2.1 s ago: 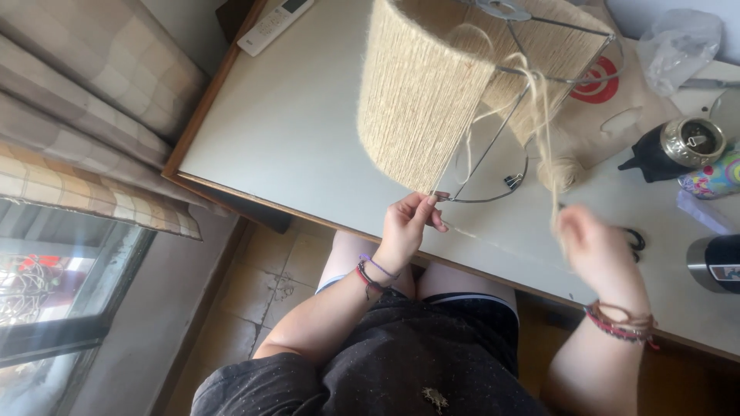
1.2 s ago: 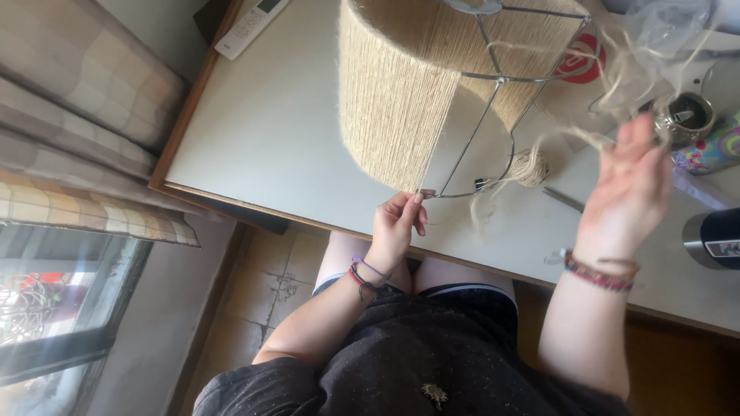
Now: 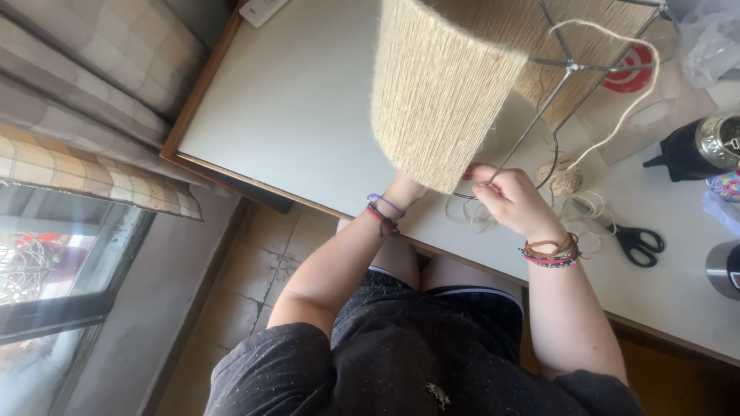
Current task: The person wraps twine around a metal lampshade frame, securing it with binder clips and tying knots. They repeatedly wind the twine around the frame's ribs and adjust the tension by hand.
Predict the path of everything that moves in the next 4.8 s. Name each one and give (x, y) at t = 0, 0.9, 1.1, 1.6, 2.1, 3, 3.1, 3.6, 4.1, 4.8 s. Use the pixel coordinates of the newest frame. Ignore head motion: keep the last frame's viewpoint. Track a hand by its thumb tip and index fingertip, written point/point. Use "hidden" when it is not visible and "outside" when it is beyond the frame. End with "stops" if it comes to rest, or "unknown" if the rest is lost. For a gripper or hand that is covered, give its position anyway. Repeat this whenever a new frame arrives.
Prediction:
twine-wrapped wire lampshade: (491, 75) (506, 82) (497, 82) (506, 78) (487, 91) (477, 89) (479, 84) (489, 76) (490, 71) (501, 74)
loose twine strand: (619, 121) (634, 52) (631, 39) (590, 41) (489, 149) (499, 185) (500, 191) (497, 160) (496, 158) (567, 166)
left hand: (447, 197)/(446, 201) (491, 72)/(522, 72) (518, 102)/(500, 135) (563, 14)/(554, 41) (472, 196)/(487, 177) (475, 275)/(469, 266) (481, 285)/(507, 266) (457, 215)/(458, 208) (462, 198)/(463, 200) (447, 181)/(454, 188)
right hand: (480, 185)/(462, 188) (536, 108)/(521, 100) (537, 98)/(515, 63) (545, 90)/(528, 114) (508, 115)/(522, 94) (526, 107)/(568, 105) (528, 101)/(570, 101) (550, 83)/(586, 91) (464, 180)/(500, 172) (610, 197)/(597, 214)

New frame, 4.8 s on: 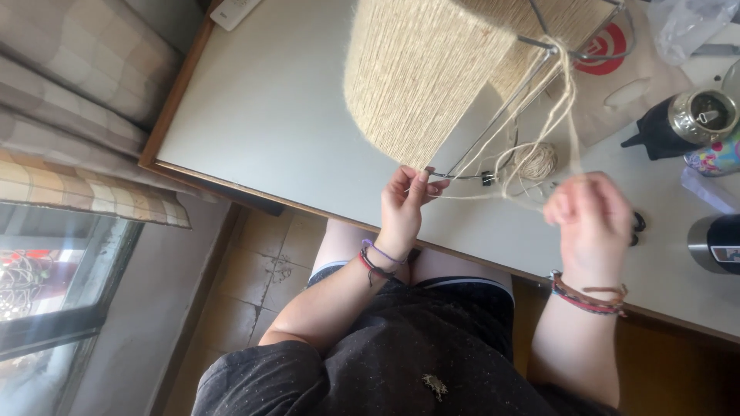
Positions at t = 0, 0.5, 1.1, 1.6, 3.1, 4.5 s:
twine-wrapped wire lampshade: (468, 64) (436, 66) (450, 72) (478, 77) (455, 71) (452, 83)
loose twine strand: (538, 150) (482, 163) (509, 166) (531, 162) (487, 194) (473, 215)
right hand: (581, 178)/(569, 196) (502, 200)/(495, 205) (545, 183)/(552, 183) (560, 190)/(561, 182) (482, 206)/(506, 192) (501, 223)/(499, 230)

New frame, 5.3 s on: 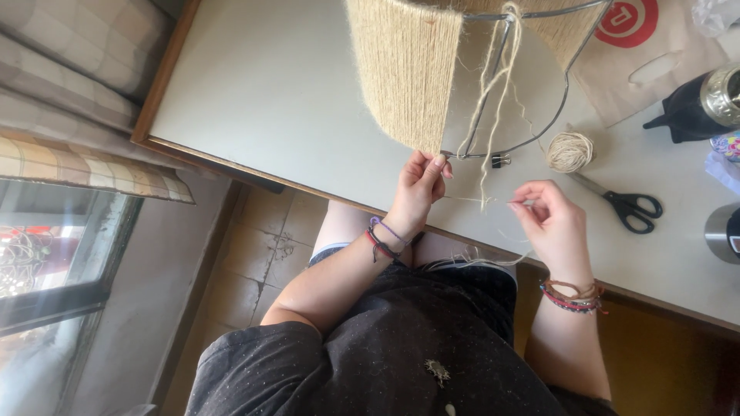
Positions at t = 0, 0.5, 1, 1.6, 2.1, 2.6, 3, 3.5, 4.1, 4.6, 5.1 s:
twine-wrapped wire lampshade: (466, 52) (466, 53) (466, 56) (467, 53) (466, 54) (474, 40) (476, 43) (468, 56) (474, 71) stops
loose twine strand: (483, 199) (470, 209) (480, 208) (490, 211) (482, 208) (472, 210) (471, 215) (474, 221) (474, 240) (482, 225) (463, 253)
black binder clip: (499, 162) (499, 162) (499, 162) (499, 162) (499, 162) (541, 146) (450, 41) (444, 45) (448, 84) stops
left hand: (438, 156)/(445, 160) (438, 158)/(436, 168) (437, 159)/(442, 164) (437, 156)/(443, 160) (438, 157)/(445, 161) (439, 160)/(437, 169) (440, 163)/(439, 172) (427, 164)/(430, 160) (441, 206)/(454, 229) (429, 219)/(452, 215) (453, 253)/(468, 249)
right hand: (514, 205)/(517, 195) (527, 211)/(511, 223) (487, 208)/(488, 208) (497, 212)/(499, 219) (524, 171)/(533, 162) (564, 141)/(564, 148) (462, 30)/(473, 18) (442, 52)/(470, 34) (447, 77)/(469, 48) (502, 230)/(504, 227) (491, 249)/(488, 254)

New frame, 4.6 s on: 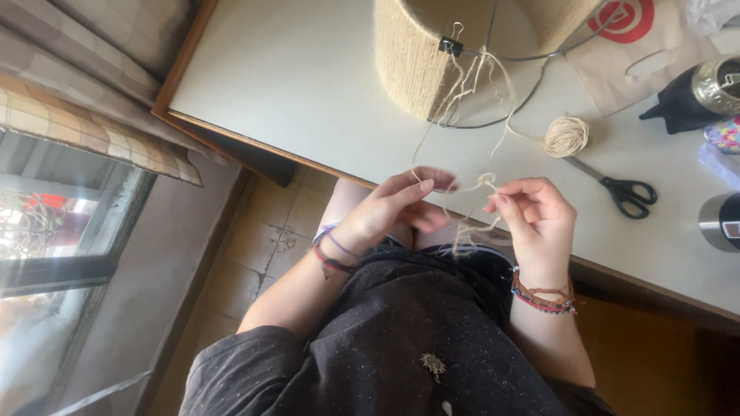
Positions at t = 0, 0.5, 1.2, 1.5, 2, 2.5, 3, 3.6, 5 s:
loose twine strand: (480, 188) (461, 207) (470, 214) (465, 206) (466, 189) (460, 193) (451, 193) (452, 191) (426, 146)
left hand: (430, 178)/(452, 180) (451, 199)/(466, 199) (467, 223)/(463, 195) (457, 212)/(457, 182) (452, 196)/(463, 177) (447, 196)/(452, 172) (454, 193)/(456, 189) (449, 188)/(450, 183) (305, 131)/(305, 140)
right hand: (499, 195)/(501, 193) (487, 209)/(485, 212) (477, 210)/(479, 217) (472, 209)/(476, 217) (471, 201)/(469, 206) (473, 199)/(469, 198) (464, 197)/(462, 198) (466, 196)/(463, 195) (540, 174)/(536, 173)

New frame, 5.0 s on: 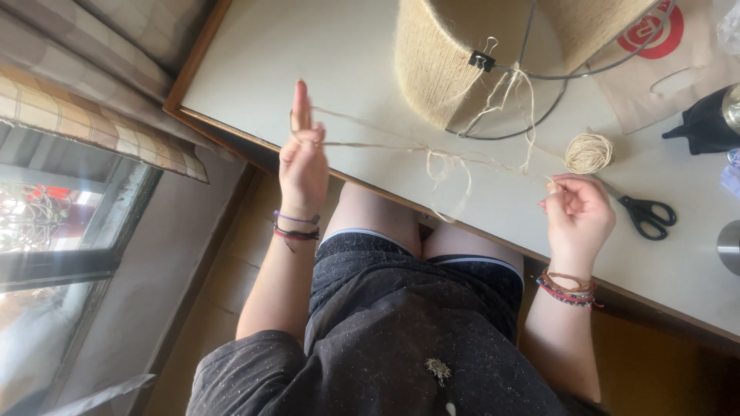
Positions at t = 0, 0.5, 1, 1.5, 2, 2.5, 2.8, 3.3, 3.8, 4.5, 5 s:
loose twine strand: (442, 156) (457, 151) (470, 161) (425, 142) (458, 141) (461, 137) (455, 137) (466, 153) (436, 205) (493, 147) (481, 126)
left hand: (319, 136)/(319, 145) (333, 126)/(318, 152) (459, 151)/(459, 153) (302, 121)/(300, 128) (427, 140)/(423, 136) (496, 154)/(496, 164) (463, 169)/(469, 169) (472, 152)/(471, 158) (412, 122)/(417, 142) (468, 118)/(470, 97) (463, 107)/(477, 105)
right hand: (556, 188)/(553, 187) (557, 188)/(556, 188) (542, 200)/(543, 196) (569, 198)/(568, 197) (550, 187)/(554, 196) (496, 169)/(519, 139) (500, 171)/(498, 167) (481, 170)/(487, 145) (578, 182)/(572, 181) (533, 98)/(532, 91) (479, 68)/(493, 47)

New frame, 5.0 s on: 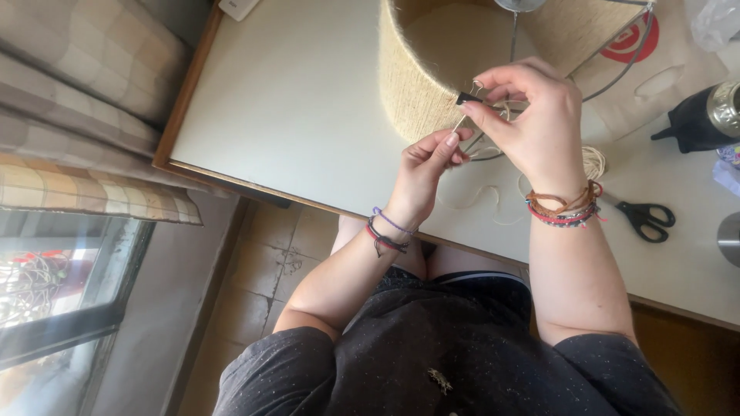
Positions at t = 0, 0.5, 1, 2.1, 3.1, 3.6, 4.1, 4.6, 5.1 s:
twine-wrapped wire lampshade: (486, 67) (486, 67) (486, 67) (502, 71) (512, 71) (522, 67) (510, 69) (508, 71) (514, 63)
loose twine strand: (474, 156) (475, 194) (464, 199) (527, 128) (550, 144) (571, 145) (528, 161) (515, 161) (529, 163)
black binder clip: (468, 99) (531, 185) (510, 190) stops
left hand: (454, 139)/(468, 135) (437, 146)/(454, 139) (436, 158)/(455, 154) (451, 179)/(457, 187) (464, 190)/(456, 186) (557, 85)/(557, 64) (539, 95)/(525, 122) (545, 76)/(543, 102) (503, 252)/(512, 245)
right hand: (467, 105)/(479, 85) (542, 189)/(550, 173) (487, 182)/(499, 170) (507, 141)/(489, 156) (484, 173)/(468, 188) (491, 182)/(476, 174) (528, 140)/(515, 137) (530, 126)/(525, 140) (569, 83)/(551, 114)

